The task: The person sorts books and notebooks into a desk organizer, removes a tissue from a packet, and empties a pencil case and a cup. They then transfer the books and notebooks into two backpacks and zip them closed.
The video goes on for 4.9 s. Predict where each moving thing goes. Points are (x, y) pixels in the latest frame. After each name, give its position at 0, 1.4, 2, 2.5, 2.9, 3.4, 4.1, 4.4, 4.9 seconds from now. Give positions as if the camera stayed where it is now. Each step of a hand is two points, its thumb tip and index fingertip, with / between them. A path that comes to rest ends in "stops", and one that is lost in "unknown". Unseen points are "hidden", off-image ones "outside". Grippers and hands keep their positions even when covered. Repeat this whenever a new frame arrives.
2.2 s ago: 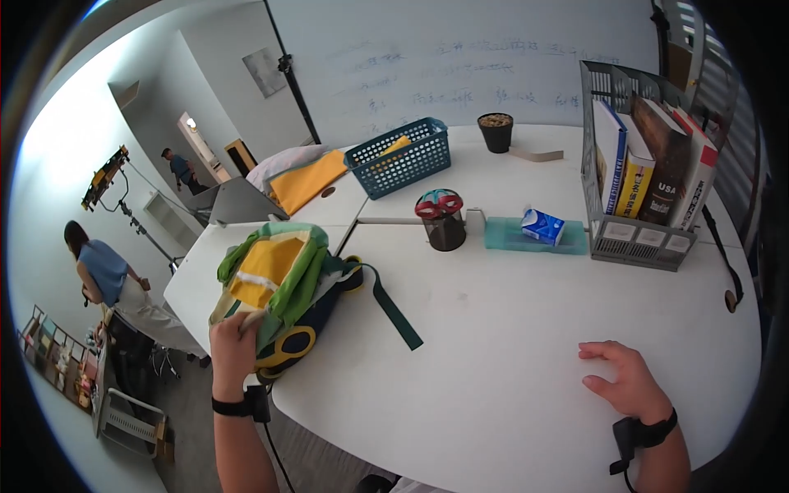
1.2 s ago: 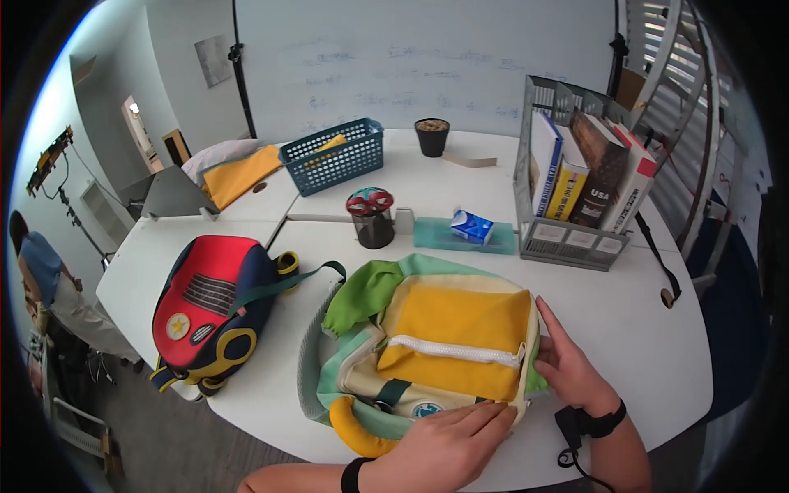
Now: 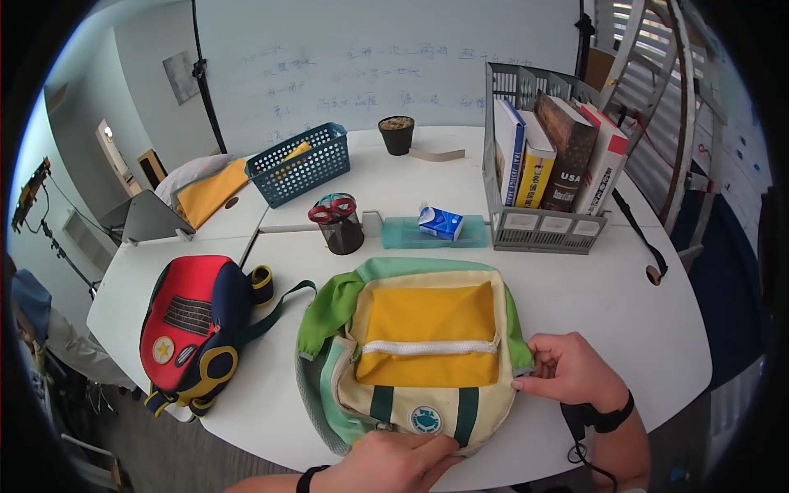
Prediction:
green and yellow backpack: (413, 351) (413, 352) (414, 356) (405, 354) (403, 358) (402, 361) (403, 360) (402, 361) (390, 373)
left hand: (453, 461)/(444, 456) (454, 462)/(453, 436) (469, 461)/(472, 443) (443, 460)/(460, 450) (406, 455)/(415, 451) (327, 409)/(330, 408) (314, 340)/(311, 338) (315, 343)/(309, 338) (352, 444)/(364, 430)
right hand: (515, 387)/(525, 374) (509, 393)/(519, 392) (473, 472)/(479, 467) (477, 434)/(461, 424) (486, 431)/(481, 426) (440, 441)/(447, 422) (430, 466)/(431, 461) (437, 456)/(432, 426) (480, 322)/(487, 319)

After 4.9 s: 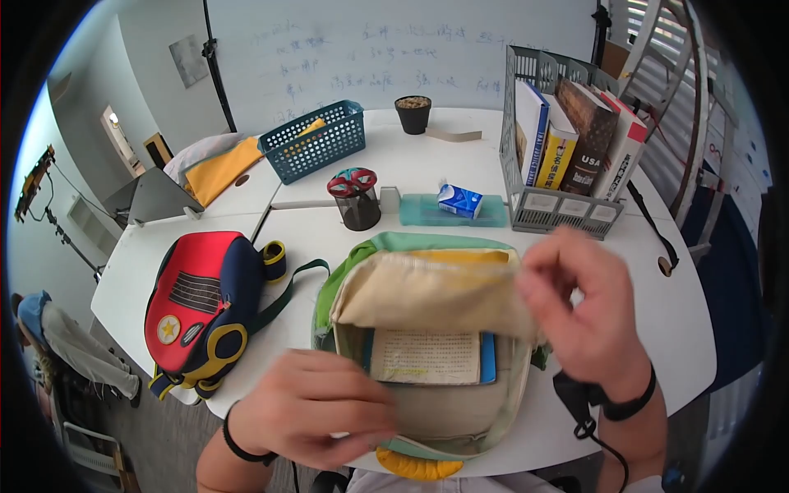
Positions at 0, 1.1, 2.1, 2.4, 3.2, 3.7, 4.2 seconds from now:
green and yellow backpack: (425, 345) (447, 342) (428, 341) (381, 338) (339, 342) (353, 369) (313, 457)
red and navy car-shaped backpack: (203, 306) (203, 306) (203, 306) (203, 306) (194, 297) (247, 288) (301, 320)
worn book with highlighted text: (425, 357) (473, 353) (611, 310) (582, 327) (495, 351) stops
purple and blue picture book: (487, 357) (527, 349) (563, 286) (540, 313) (441, 335) stops
left hand: (376, 426)/(392, 410) (395, 361)/(427, 333) (442, 413)/(453, 342) (367, 417)/(363, 356) (183, 329)/(179, 323) (222, 366)/(212, 337) (307, 402)/(308, 373)
right hand: (517, 292)/(524, 289) (530, 288)/(488, 271) (641, 324)/(634, 272) (612, 335)/(609, 293) (536, 354)/(540, 301) (420, 415)/(398, 361) (432, 364)/(416, 342)

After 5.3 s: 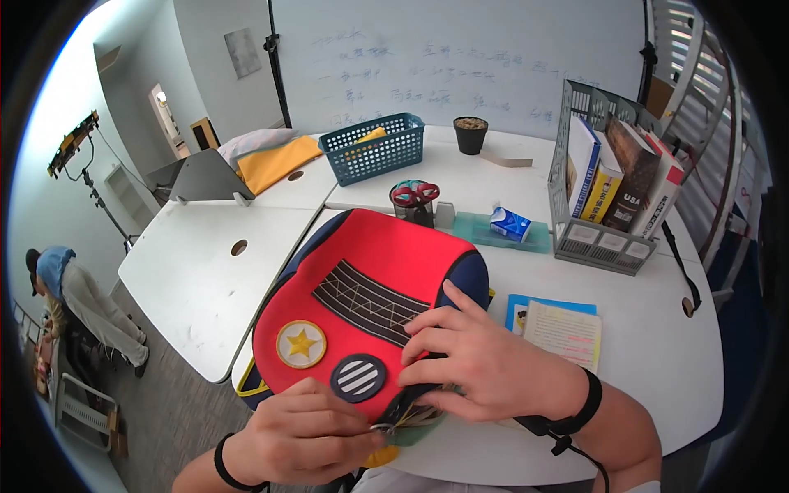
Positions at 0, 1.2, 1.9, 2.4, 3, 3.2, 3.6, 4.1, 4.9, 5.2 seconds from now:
green and yellow backpack: (407, 438) (407, 438) (407, 438) (407, 438) (407, 438) (407, 438) (407, 438) (407, 438) (309, 281) (296, 294)
red and navy car-shaped backpack: (364, 308) (327, 321) (345, 308) (350, 313) (349, 308) (371, 278) (377, 325) (380, 312) (232, 261) (230, 269)
worn white book with scribbled page: hidden (337, 349) hidden hidden (378, 330) (321, 324) (487, 326) (611, 311) (572, 347) (568, 348)
blue-covered textbook: hidden hidden hidden hidden hidden (327, 384) (155, 178) (585, 391) (549, 419) (549, 420)
left hand: (364, 437)/(375, 437) (229, 312)/(229, 302) (360, 365)/(371, 333) (357, 349)/(385, 325) (343, 332)/(363, 296) (226, 366)/(203, 317) (83, 303)/(59, 290) (466, 430)/(495, 387) (245, 342)/(264, 313) (434, 354)/(435, 327)
right hand: (429, 403)/(403, 383) (396, 268)/(379, 248) (364, 349)/(336, 325) (365, 339)/(348, 316) (383, 317)/(362, 292) (406, 296)/(384, 273) (446, 401)/(395, 326) (648, 315)/(614, 291) (601, 353)/(596, 319) (590, 359)/(597, 320)

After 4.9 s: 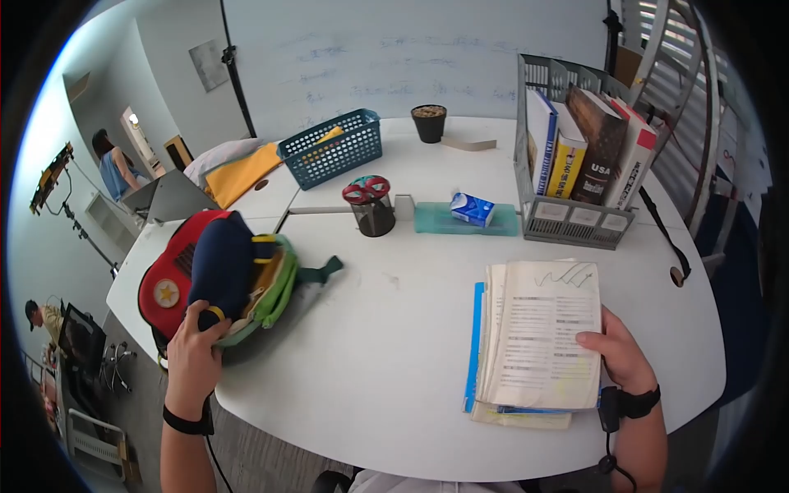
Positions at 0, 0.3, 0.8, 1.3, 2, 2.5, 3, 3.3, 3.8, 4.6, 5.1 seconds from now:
worn book with highlighted text: (520, 420) (520, 420) (520, 420) (475, 261) (485, 271) (456, 275) (359, 178) (448, 235) (479, 254) (500, 277) (480, 272)
purple and blue picture book: (475, 348) (475, 348) (475, 348) (511, 244) (489, 254) (502, 273) (480, 312) (425, 317) (437, 378) (503, 389) (499, 376)
worn white book with scribbled page: (542, 335) (540, 336) (503, 324) (480, 335) (504, 363) (519, 346) (559, 313) (508, 318) (513, 347) (552, 383) (524, 375)
lavender paperback book: hidden hidden hidden (496, 308) (473, 326) (434, 325) (360, 252) (387, 294) (443, 313) (475, 335) (443, 326)
orange-covered book: hidden hidden hidden (508, 295) (502, 302) (465, 307) (423, 216) (511, 266) (490, 279) (509, 307) (470, 303)
blue-covered textbook: (530, 410) (531, 411) (498, 401) (490, 280) (477, 289) (448, 293) (446, 266) (444, 237) (493, 254) (506, 272) (503, 270)
left hand: (216, 355)/(229, 326) (391, 353)/(393, 325) (483, 336)/(438, 281) (444, 354)/(429, 251) (438, 341)/(431, 293) (424, 347)/(420, 289) (362, 280)/(343, 239) (409, 319)/(398, 273) (400, 350)/(407, 303) (447, 365)/(433, 305) (426, 343)/(422, 304)
right hand: (580, 337)/(573, 300) (569, 344)/(574, 301) (543, 347)/(562, 277) (521, 358)/(547, 258) (510, 364)/(524, 299) (510, 359)/(525, 294) (563, 336)/(559, 292) (523, 350)/(527, 290) (523, 360)/(537, 287) (528, 393)/(525, 321) (516, 374)/(522, 298)

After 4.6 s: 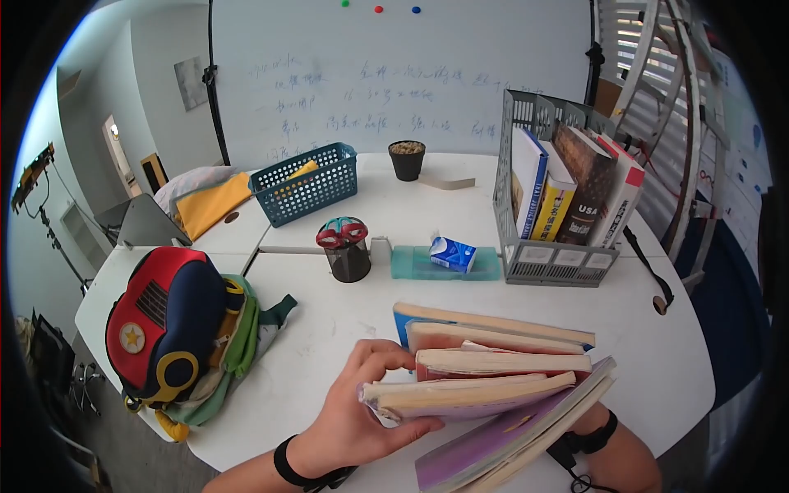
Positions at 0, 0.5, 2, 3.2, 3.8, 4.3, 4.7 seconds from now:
worn book with highlighted text: (493, 338) (473, 340) (464, 364) (491, 392) (487, 364) (488, 351) (492, 327)
purple and blue picture book: (493, 441) (489, 431) (504, 393) (503, 431) (504, 404) (491, 401) (403, 383)
worn white book with scribbled page: (549, 438) (520, 437) (529, 403) (528, 441) (510, 422) (509, 415) (495, 394)
lavender paperback book: (466, 396) (430, 388) (375, 380) (411, 388) (386, 353) (424, 342) (474, 304)
orange-covered book: (499, 362) (459, 363) (463, 333) (454, 353) (519, 335) (478, 339) (490, 313)
blue-covered textbook: (493, 323) (491, 324) (484, 382) (497, 410) (475, 387) (480, 376) (480, 342)
left hand: (436, 427)/(419, 368) (413, 405)/(407, 366) (379, 409)/(399, 353) (406, 407)/(391, 378) (330, 360)/(325, 329) (385, 377)/(394, 346) (408, 428)/(381, 401)
right hand: (519, 442)/(513, 373) (507, 428)/(512, 351) (521, 412)/(517, 357) (514, 437)/(510, 364) (508, 423)/(505, 365) (509, 420)/(505, 367) (504, 411)/(513, 354)

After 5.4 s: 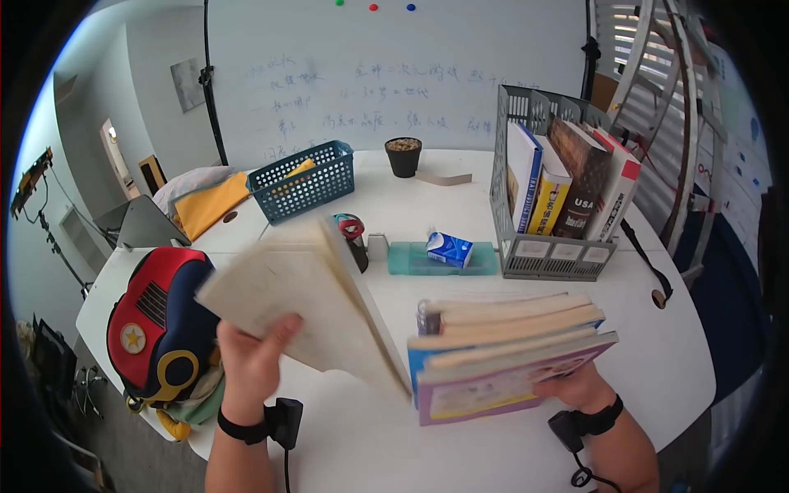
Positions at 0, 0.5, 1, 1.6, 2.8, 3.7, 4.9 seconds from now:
worn book with highlighted text: (512, 323) (520, 378) (519, 397) (521, 296) (511, 316) (512, 333) (513, 425)
purple and blue picture book: (505, 386) (522, 421) (523, 449) (503, 354) (494, 430) (502, 443) (529, 464)
worn white book with scribbled page: (308, 308) (492, 341) (489, 343) (511, 260) (498, 269) (499, 274) (489, 320)
lavender paperback book: (487, 303) (488, 364) (479, 377) (293, 287) (501, 362) (494, 413) (511, 459)
orange-covered book: (508, 312) (510, 367) (506, 388) (527, 280) (508, 296) (508, 309) (501, 394)
blue-covered textbook: (503, 343) (515, 400) (509, 426) (511, 307) (494, 331) (496, 360) (492, 443)
left hand: (311, 328)/(300, 301) (418, 385)/(439, 356) (410, 405)/(409, 380) (262, 334)/(257, 293) (403, 466)/(434, 414) (411, 408)/(390, 355) (411, 416)/(414, 392)
right hand: (526, 401)/(521, 348) (518, 373)/(502, 315) (506, 359)/(497, 302) (529, 378)/(530, 331) (497, 413)/(491, 351) (514, 415)/(508, 364) (509, 378)/(496, 348)

